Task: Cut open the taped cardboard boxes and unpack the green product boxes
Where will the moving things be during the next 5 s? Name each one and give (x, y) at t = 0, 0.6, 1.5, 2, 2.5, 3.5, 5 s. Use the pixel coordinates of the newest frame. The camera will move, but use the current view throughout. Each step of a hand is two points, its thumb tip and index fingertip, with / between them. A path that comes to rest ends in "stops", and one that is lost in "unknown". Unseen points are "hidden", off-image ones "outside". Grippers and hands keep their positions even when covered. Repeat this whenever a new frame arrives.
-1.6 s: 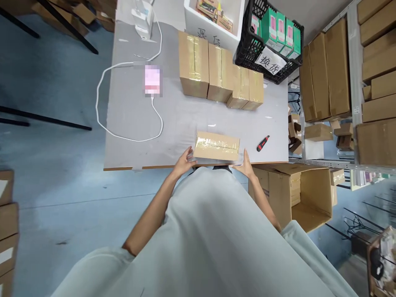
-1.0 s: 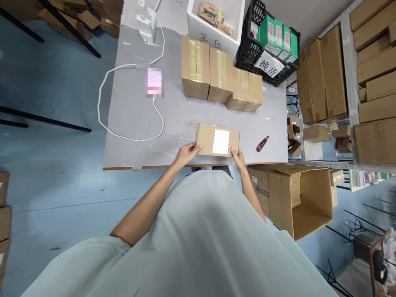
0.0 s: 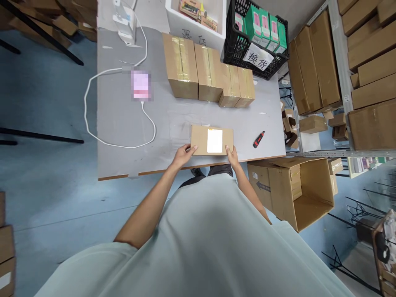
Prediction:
taped cardboard box with white label: (212, 140) (212, 140) (211, 132) (206, 140) (205, 140) (205, 140) (208, 137)
left hand: (200, 144)/(197, 145) (198, 144)/(195, 141) (197, 145)/(191, 135) (186, 137)/(182, 135) (186, 137)/(185, 136) (185, 146)/(179, 138) (195, 144)/(190, 138)

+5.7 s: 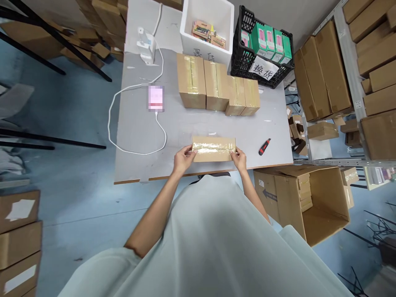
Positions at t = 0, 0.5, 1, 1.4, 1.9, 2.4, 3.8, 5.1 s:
taped cardboard box with white label: (213, 148) (214, 148) (212, 148) (210, 147) (211, 147) (219, 145) (226, 141) (219, 139)
left hand: (197, 150)/(195, 145) (190, 150)/(191, 147) (196, 159)/(195, 151) (195, 152)/(195, 152) (193, 150)/(194, 151) (199, 147)/(202, 149) (211, 148)/(209, 147) (200, 141)/(203, 143)
right hand: (230, 150)/(232, 146) (237, 151)/(236, 148) (226, 157)/(228, 150) (228, 151)/(226, 148) (228, 151)/(227, 149) (236, 148)/(239, 143) (233, 146)/(240, 138) (243, 137)/(244, 135)

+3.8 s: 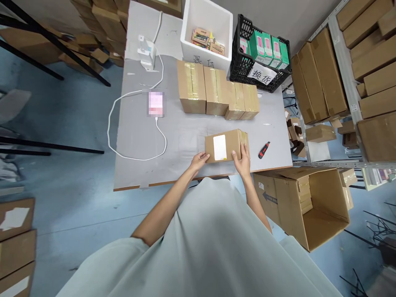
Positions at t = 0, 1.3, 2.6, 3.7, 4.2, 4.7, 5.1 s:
taped cardboard box with white label: (226, 146) (219, 144) (224, 148) (214, 151) stops
large taped cardboard box: (192, 87) (192, 87) (192, 87) (192, 87) (206, 85) (216, 88) (218, 92)
large taped cardboard box: (216, 90) (216, 90) (216, 90) (216, 90) (229, 90) (238, 92) (238, 93)
small taped cardboard box: (235, 100) (235, 100) (235, 100) (235, 100) (246, 100) (254, 102) (254, 100)
small taped cardboard box: (251, 101) (251, 101) (251, 101) (251, 101) (260, 102) (268, 102) (267, 100)
left hand: (211, 152)/(209, 151) (201, 146)/(203, 148) unknown
right hand: (234, 151)/(240, 142) (243, 141)/(244, 139) (247, 144)/(248, 142) unknown

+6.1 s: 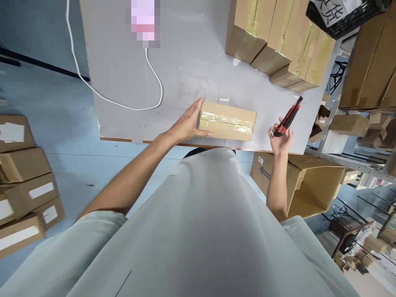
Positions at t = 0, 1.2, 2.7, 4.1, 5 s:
taped cardboard box with white label: (227, 122) (225, 120) (232, 124) (240, 123) (239, 124)
red and black utility knife: (288, 117) (213, 120) (270, 132) (261, 130) (257, 131)
left hand: (214, 134)/(205, 97) (213, 126)/(207, 101) (216, 134)/(206, 98) (223, 111)/(205, 96) (225, 111)/(207, 95)
right hand: (285, 122)/(278, 120) (219, 126)/(209, 115) (266, 131)/(258, 126) (256, 130)/(252, 130) (252, 124)/(250, 125)

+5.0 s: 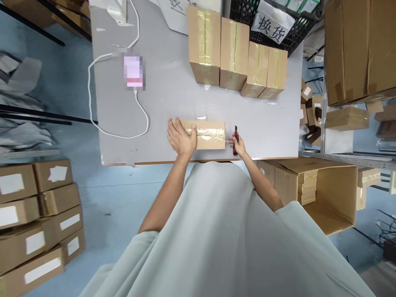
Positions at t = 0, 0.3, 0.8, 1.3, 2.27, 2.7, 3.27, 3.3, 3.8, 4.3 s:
taped cardboard box with white label: (202, 134) (198, 134) (196, 132) (219, 137) (219, 137) (229, 137) (224, 133) (225, 132) (225, 130) (227, 133)
red and black utility knife: (236, 139) (226, 138) (225, 132) (232, 129) (207, 147) (217, 137) (208, 142) (208, 142) (207, 140) (214, 150)
left hand: (194, 126)/(177, 116) (184, 125)/(169, 116) (174, 123)/(166, 117) (203, 130)/(207, 129) (201, 134)/(199, 131) (218, 124)/(214, 123) (202, 130)/(201, 131) (202, 130)/(201, 131) (206, 128)/(205, 128) (207, 130)/(206, 129)
right hand: (232, 135)/(232, 136) (222, 131)/(221, 133) (223, 132)/(222, 127) (236, 136)/(233, 124) (212, 155)/(209, 143) (220, 143)/(219, 132) (214, 148)/(209, 139) (215, 149)/(210, 139) (217, 149)/(213, 137) (217, 159)/(217, 146)

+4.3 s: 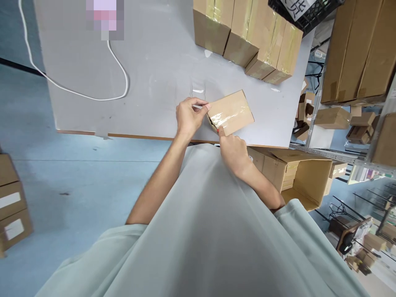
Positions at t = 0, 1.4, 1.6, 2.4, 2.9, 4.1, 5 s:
taped cardboard box with white label: (230, 113) (225, 115) (227, 121) (223, 116) stops
red and black utility knife: (217, 130) (251, 121) (248, 133) (247, 125) (246, 122) (246, 121) (247, 124)
left hand: (208, 106)/(207, 104) (205, 101)/(204, 99) (221, 109)/(221, 102) (240, 121)/(240, 122) (241, 121)/(241, 122) (245, 120)/(240, 121) (245, 123)/(242, 121)
right hand: (220, 139)/(219, 125) (251, 124)/(248, 118) (248, 134)/(245, 127) (248, 131)/(249, 122) (242, 133)/(249, 122) (246, 132)/(247, 122) (249, 132)/(248, 124)

